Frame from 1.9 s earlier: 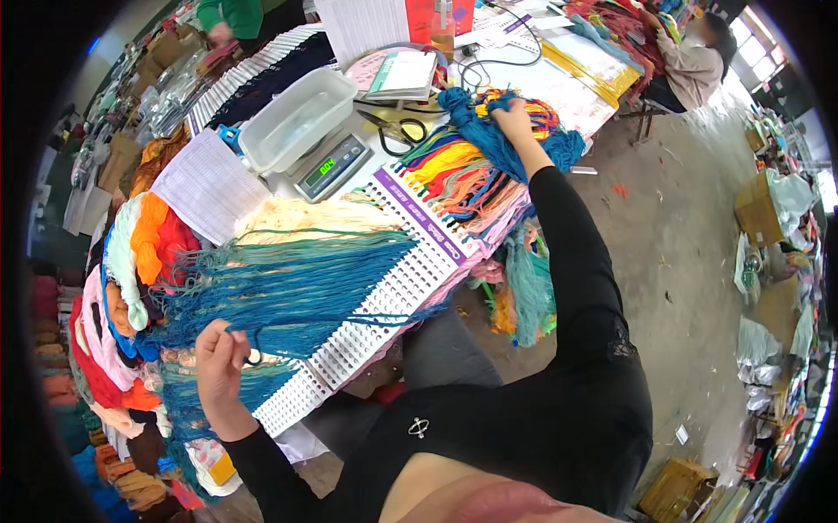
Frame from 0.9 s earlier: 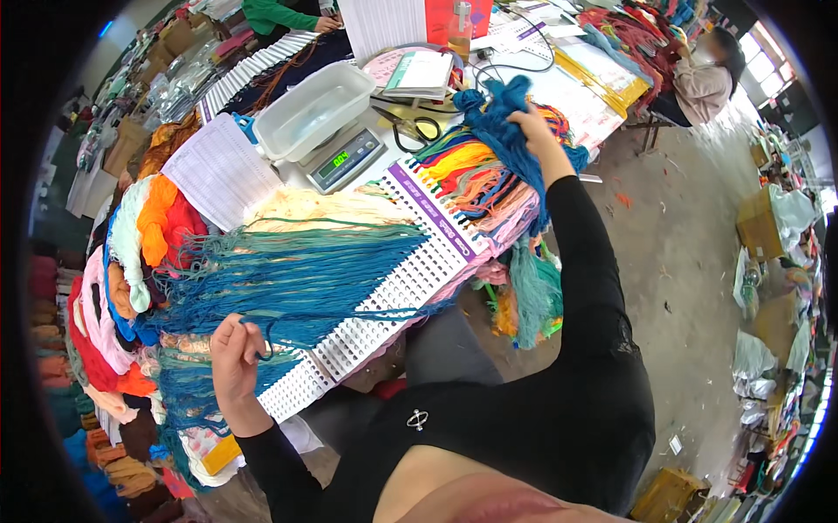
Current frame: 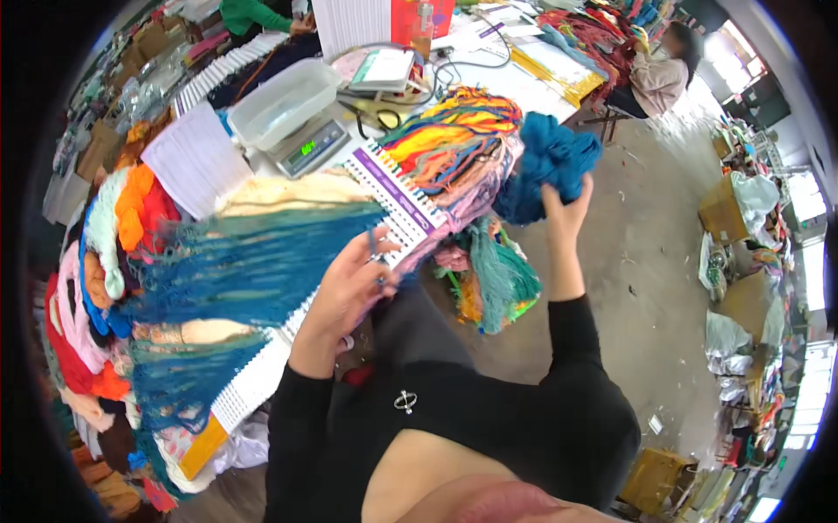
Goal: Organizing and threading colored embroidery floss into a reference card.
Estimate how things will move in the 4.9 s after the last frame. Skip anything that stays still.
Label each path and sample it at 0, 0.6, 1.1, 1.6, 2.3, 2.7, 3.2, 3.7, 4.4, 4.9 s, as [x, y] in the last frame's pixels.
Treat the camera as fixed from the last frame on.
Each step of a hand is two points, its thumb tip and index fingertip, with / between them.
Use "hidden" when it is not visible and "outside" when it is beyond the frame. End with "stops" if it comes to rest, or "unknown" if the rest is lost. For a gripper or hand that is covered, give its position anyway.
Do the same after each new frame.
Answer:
large blue floss bundle: [547, 163] [403, 329] [382, 321] [386, 322] [420, 332] [420, 315] [438, 309] [443, 288] [590, 256] [505, 259]
thin bunch of blue floss strands: [382, 268] [366, 275] hidden hidden hidden hidden hidden hidden hidden hidden
left hand: [381, 262]/[386, 231] [371, 269]/[378, 272] [367, 267]/[385, 270] [388, 276]/[389, 265] [411, 314]/[410, 295] [402, 306]/[407, 287] [421, 306]/[428, 286] [442, 333]/[449, 313] [319, 291]/[322, 276] [215, 336]/[212, 322]
right hand: [547, 186]/[571, 167] [448, 292]/[441, 252] [431, 292]/[424, 252] [422, 313]/[405, 296] [417, 324]/[404, 300] [415, 321]/[404, 295] [428, 311]/[420, 289] [429, 301]/[433, 277] [635, 239]/[633, 226] [484, 246]/[480, 241]

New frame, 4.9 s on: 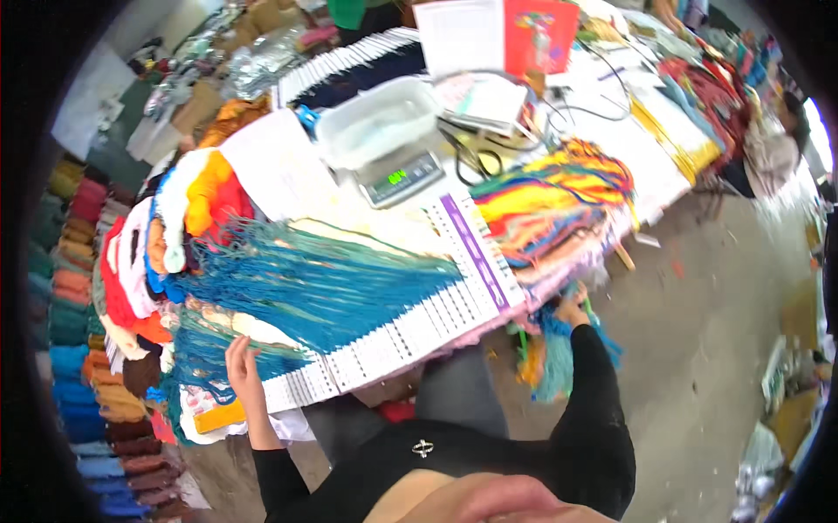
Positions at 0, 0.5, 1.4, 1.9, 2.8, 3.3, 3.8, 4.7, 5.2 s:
large blue floss bundle: [566, 333] [573, 326] [554, 330] [499, 361] stops
white perforated floss reference card: [380, 346] [380, 346] [380, 346] [380, 346] [360, 356] [352, 360] stops
left hand: [249, 352]/[248, 338] [226, 362]/[225, 350] [279, 366]/[291, 351] [221, 352]/[221, 344] unknown
right hand: [549, 309]/[547, 302] [509, 304]/[513, 301] [537, 330]/[536, 329] [555, 314]/[554, 309] [428, 273]/[441, 249] [427, 270]/[439, 246] [426, 270]/[438, 246] [443, 251]/[454, 234] [441, 259]/[458, 241]

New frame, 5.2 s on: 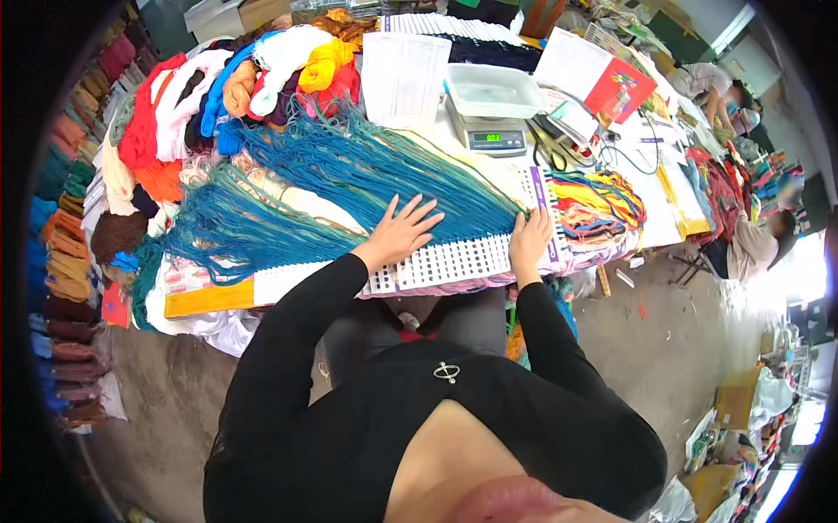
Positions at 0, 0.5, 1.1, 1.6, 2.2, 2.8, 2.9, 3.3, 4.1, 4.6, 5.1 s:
left hand: [431, 238]/[444, 215] [414, 203]/[419, 180] [411, 227]/[417, 224] [416, 235]/[422, 232] [458, 269]/[474, 249] [461, 271]/[476, 250] [460, 271]/[475, 249] [426, 248]/[433, 234] [204, 228]/[203, 241] [176, 249]/[180, 254] [193, 210]/[195, 203]
right hand: [524, 216]/[540, 209] [543, 211]/[553, 207] [479, 214]/[473, 215] [457, 228]/[454, 227] [480, 221]/[489, 199] [481, 222]/[491, 200] [481, 220]/[492, 198] [426, 210]/[440, 184] [353, 249]/[353, 222] [306, 266]/[299, 240] [281, 288]/[273, 267]

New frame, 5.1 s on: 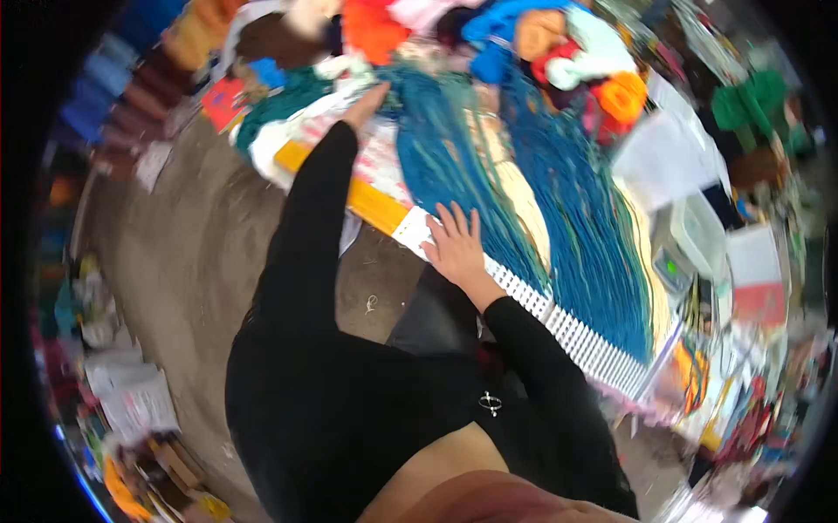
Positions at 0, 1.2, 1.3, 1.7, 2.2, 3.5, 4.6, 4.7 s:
dark green floss bundle: [284, 101] [290, 107] [249, 120] [269, 109] [236, 108] [545, 394] [407, 315] [401, 313]
left hand: [374, 89]/[378, 84] [305, 95]/[306, 99] [277, 98]/[274, 102] [326, 82]/[311, 72] [257, 95]/[254, 91] [518, 300]/[521, 334] [286, 212]/[318, 219] [275, 215]/[309, 226]

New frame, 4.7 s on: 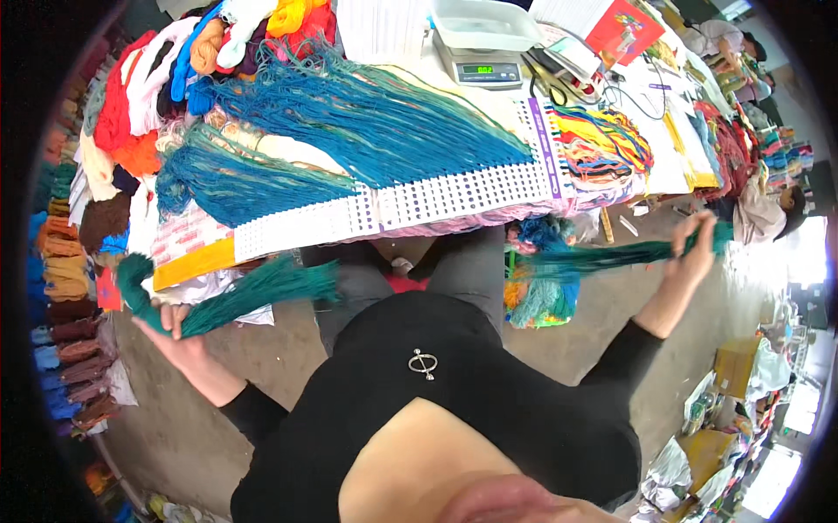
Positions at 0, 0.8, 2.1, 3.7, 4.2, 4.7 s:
dark green floss bundle: [225, 303] [276, 258] [319, 265] [195, 267] [132, 335] [222, 291]
smaller dark green floss bundle: [628, 254] [603, 145] [596, 143] stops
left hand: [136, 312]/[155, 301] [267, 252]/[272, 244] [314, 264]/[294, 229] [118, 294]/[131, 295] unknown
right hand: [703, 209]/[691, 207] [552, 135]/[552, 123] [326, 257]/[308, 241] [272, 264]/[281, 257] [294, 236]/[287, 223] [284, 244]/[281, 242]

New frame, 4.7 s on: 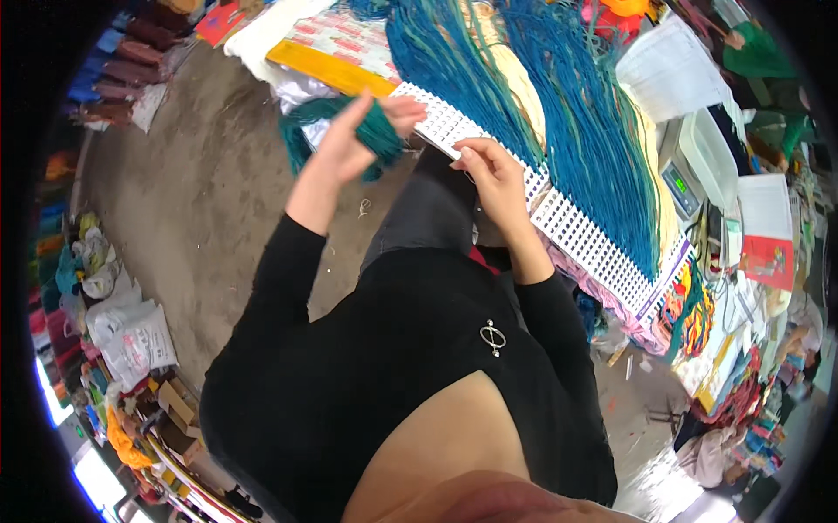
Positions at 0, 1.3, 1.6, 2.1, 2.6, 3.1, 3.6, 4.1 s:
dark green floss bundle: [360, 124] [427, 131] [425, 130] [351, 145] [284, 106] [371, 111] [370, 106] [367, 101]
white perforated floss reference card: [553, 212] [553, 212] [553, 212] [553, 212] [553, 212] [540, 195] [541, 191] [546, 198]
thin dark green floss strands: hidden [455, 119] [459, 117] [529, 145] [498, 114] [397, 85] stops
left hand: [370, 90]/[410, 97] [431, 98]/[464, 101] [431, 95]/[463, 100] [305, 96]/[300, 110] [353, 74]/[368, 79] [395, 90]/[388, 98] [407, 85]/[393, 92] [402, 82]/[392, 94]
right hand: [464, 151]/[458, 145] [471, 145]/[463, 153] [484, 141]/[475, 149] [690, 174]/[677, 164] [524, 99]/[528, 92] [412, 88]/[409, 95] stops

